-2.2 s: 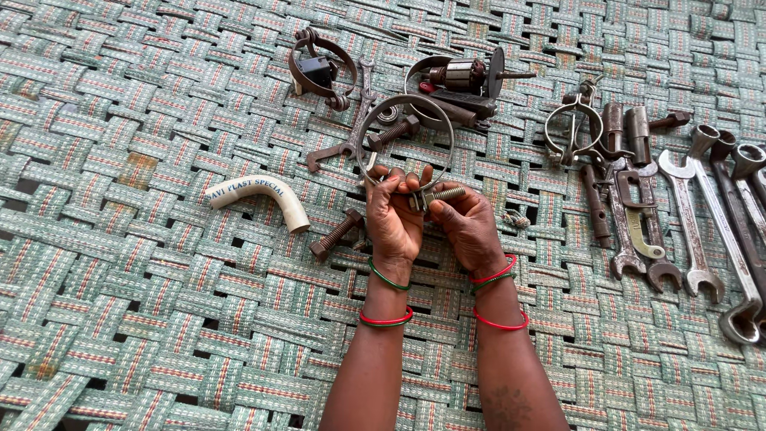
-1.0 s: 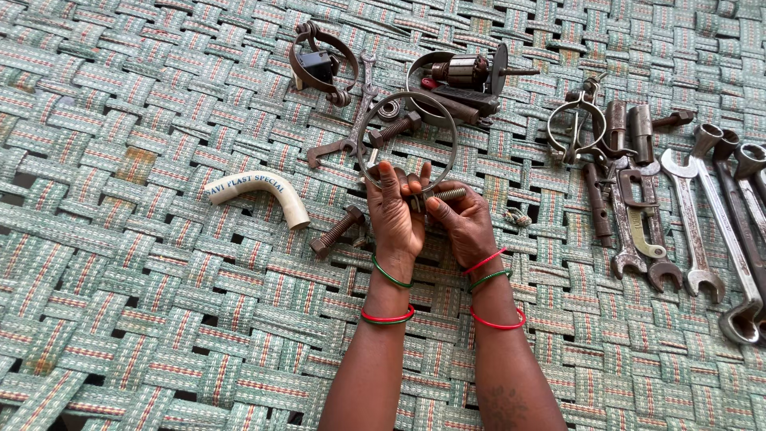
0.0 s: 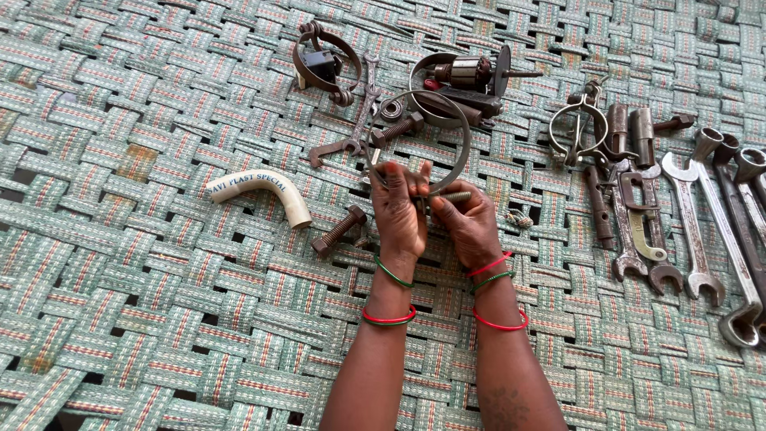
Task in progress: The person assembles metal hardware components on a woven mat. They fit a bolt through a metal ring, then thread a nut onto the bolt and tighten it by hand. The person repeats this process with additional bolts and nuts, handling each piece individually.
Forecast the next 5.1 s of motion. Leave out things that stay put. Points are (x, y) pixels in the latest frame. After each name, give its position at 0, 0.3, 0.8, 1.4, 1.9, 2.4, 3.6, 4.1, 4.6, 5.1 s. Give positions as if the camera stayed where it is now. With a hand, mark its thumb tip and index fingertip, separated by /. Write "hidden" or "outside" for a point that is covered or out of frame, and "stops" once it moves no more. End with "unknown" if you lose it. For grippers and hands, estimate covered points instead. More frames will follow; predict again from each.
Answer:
silver ring clamp with bolt: (418, 144) (408, 149) (416, 152) (557, 116) (578, 95) (570, 89) (580, 93) stops
gray ring clamp with motor armature: (458, 79) (458, 79) (458, 79) (458, 79) (458, 79) (458, 79) (382, 100) (334, 144) (343, 154) (345, 156)
left hand: (390, 171)/(400, 180) (374, 171)/(394, 192) (398, 170)/(396, 171) (455, 186)/(438, 160) (443, 182)/(436, 162) (442, 179)/(436, 161) (375, 190)/(359, 175) (330, 194)/(328, 176) (369, 179)/(371, 177) (409, 185)/(417, 152)
right hand: (436, 201)/(436, 192) (423, 207)/(427, 199) (427, 215)/(428, 197) (512, 170)/(524, 164) (568, 122)/(579, 124) (547, 116)/(587, 118) (370, 158)/(373, 147) (380, 163)/(367, 168) (440, 187)/(437, 183) (441, 186)/(439, 181)

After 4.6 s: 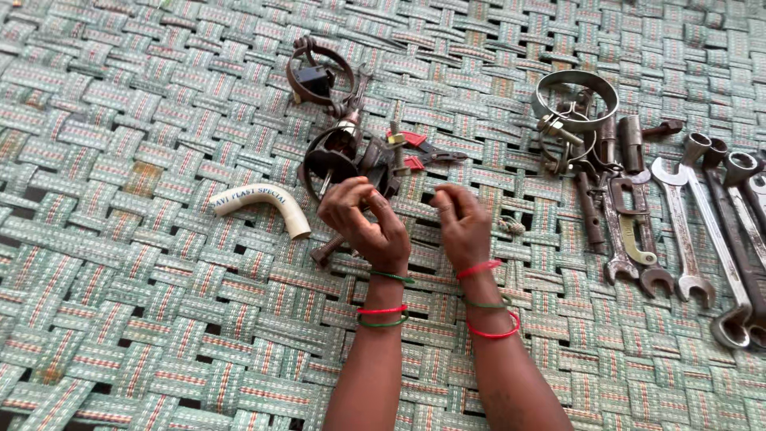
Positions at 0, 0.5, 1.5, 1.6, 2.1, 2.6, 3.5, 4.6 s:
gray ring clamp with motor armature: (345, 165) (347, 166) (321, 158) stops
rusty bolt with nut: hidden hidden (397, 162) (403, 168) (448, 190) (453, 192) (425, 193) (424, 191)
left hand: (370, 189)/(372, 187) (410, 193)/(418, 161) (412, 178)/(401, 159) (414, 178)/(402, 156) (447, 186)/(449, 179) (448, 189)/(434, 198) (404, 167)/(413, 190) (405, 169)/(409, 193)
right hand: (441, 194)/(438, 190) (442, 193)/(440, 188) (442, 192)/(438, 189) (443, 191)/(440, 190) (450, 192)/(452, 174) (478, 177)/(466, 182) (448, 198)/(443, 174) (436, 202)/(438, 176)

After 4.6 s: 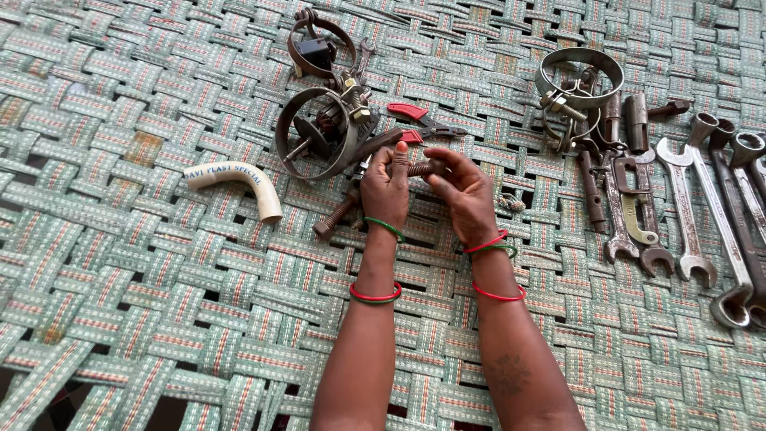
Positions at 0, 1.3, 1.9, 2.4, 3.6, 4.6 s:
right hand: (431, 179)/(433, 153) (436, 178)/(436, 155) (431, 182)/(434, 158) (440, 168)/(430, 171) (437, 181)/(440, 157) (442, 163)/(437, 154)

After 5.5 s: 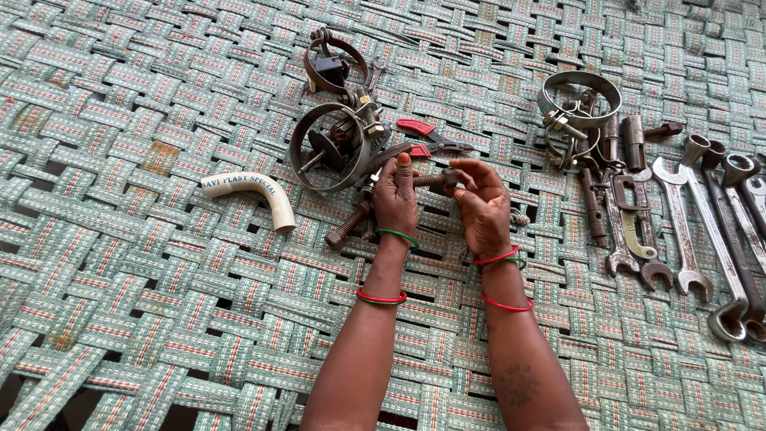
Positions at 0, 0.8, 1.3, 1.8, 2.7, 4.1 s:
left hand: (403, 159)/(416, 178) (405, 159)/(418, 176) (403, 158)/(417, 174) (403, 159)/(419, 173) (409, 159)/(419, 180) (427, 164)/(419, 170)
right hand: (456, 190)/(464, 166) (463, 176)/(462, 160) (460, 186)/(465, 164) (465, 175)/(464, 155) (482, 169)/(475, 166) (465, 174)/(461, 164)

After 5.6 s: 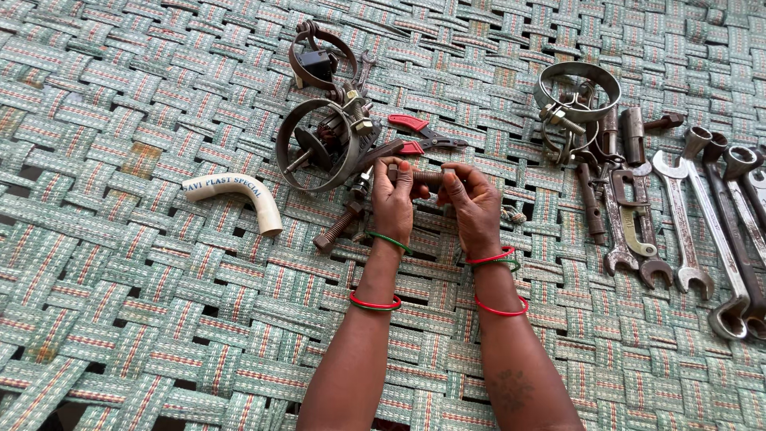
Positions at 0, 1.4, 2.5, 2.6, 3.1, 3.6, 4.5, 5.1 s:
right hand: (448, 175)/(443, 166) (452, 174)/(460, 158) (459, 183)/(467, 157) (441, 191)/(448, 166) (456, 169)/(455, 153) (449, 175)/(460, 155) (447, 185)/(448, 172) (451, 175)/(445, 177)

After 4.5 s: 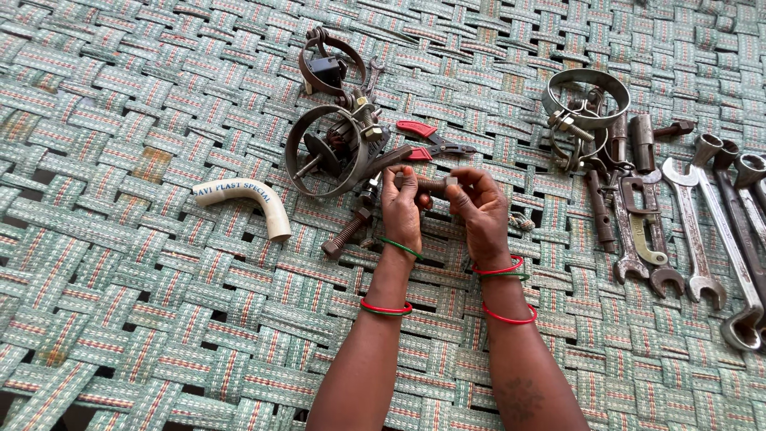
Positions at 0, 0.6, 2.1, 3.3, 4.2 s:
rusty bolt with nut: (430, 186) (433, 189) (436, 189) (464, 202) (461, 198)
left hand: (408, 168)/(412, 173) (410, 169)/(416, 176) (416, 168)/(421, 177) (452, 177)/(439, 191) (440, 169)/(433, 188)
right hand: (453, 189)/(454, 177) (457, 180)/(451, 182) (453, 191)/(457, 181) (504, 178)/(472, 206) (498, 181)/(470, 200)

